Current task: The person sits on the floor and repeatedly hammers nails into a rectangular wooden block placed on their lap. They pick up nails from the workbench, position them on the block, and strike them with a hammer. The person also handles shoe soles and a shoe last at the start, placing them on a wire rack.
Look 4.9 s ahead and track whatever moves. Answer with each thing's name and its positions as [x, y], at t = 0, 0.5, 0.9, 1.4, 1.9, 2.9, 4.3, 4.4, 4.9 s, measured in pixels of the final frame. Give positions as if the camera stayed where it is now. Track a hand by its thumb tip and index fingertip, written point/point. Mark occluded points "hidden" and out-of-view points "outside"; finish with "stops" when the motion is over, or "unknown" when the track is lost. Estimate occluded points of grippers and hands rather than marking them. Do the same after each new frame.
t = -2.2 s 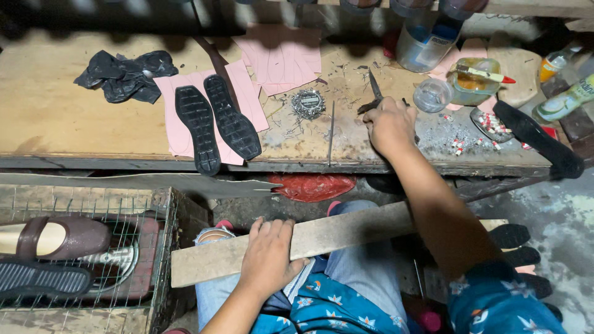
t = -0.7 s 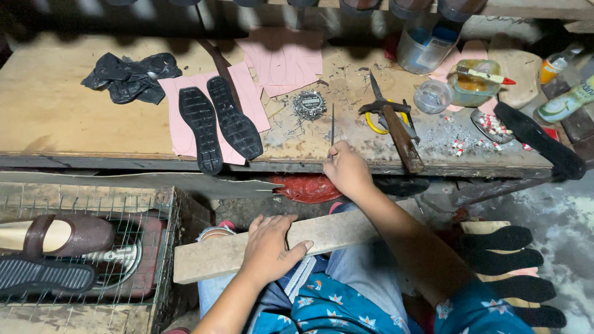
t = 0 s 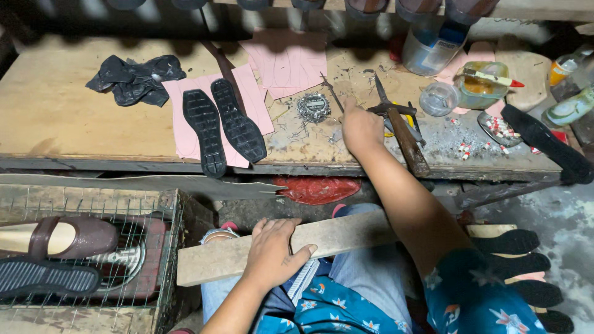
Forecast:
left hand: [313, 249]/[298, 221] [313, 250]/[298, 222] [312, 250]/[297, 222] [312, 249]/[297, 221] [312, 249]/[297, 221] [311, 249]/[296, 221] [271, 239]/[266, 229] [272, 241]/[267, 229] [282, 243]/[271, 229]
right hand: [349, 116]/[352, 111] [377, 124]/[376, 122] [371, 132]/[362, 127] [376, 131]/[367, 126] [372, 130]/[366, 128] [360, 135]/[366, 129] [291, 246]/[290, 243] [288, 246]/[287, 243] [293, 241]/[289, 237]

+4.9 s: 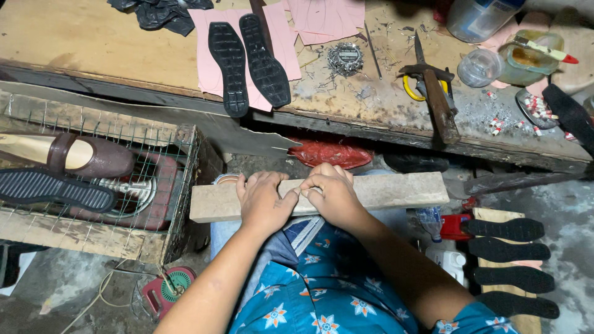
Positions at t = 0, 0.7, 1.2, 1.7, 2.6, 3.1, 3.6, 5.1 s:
wooden-handled hammer: [437, 100] [437, 100] [438, 93] [334, 193] [337, 198] [334, 204] [337, 197] [333, 200]
right hand: [307, 193]/[304, 189] [323, 178]/[322, 169] [430, 112]/[450, 90] [348, 219]/[348, 187] [348, 228]/[349, 195] [345, 232]/[346, 197] [347, 228]/[350, 193] [343, 232]/[346, 197]

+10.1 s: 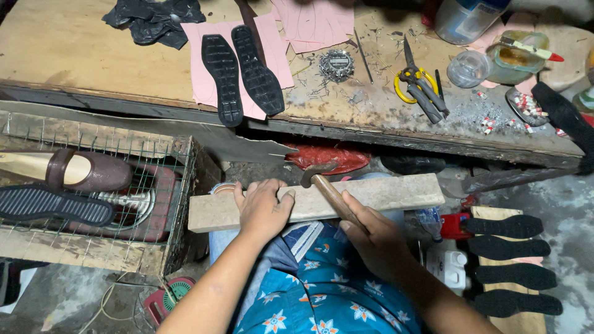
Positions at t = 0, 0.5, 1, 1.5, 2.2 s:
wooden-handled hammer: [332, 196] [329, 205] [324, 205] stops
right hand: [345, 227]/[348, 194] [342, 235]/[342, 201] [339, 235]/[340, 202] [336, 235]/[337, 201] [341, 230]/[340, 198]

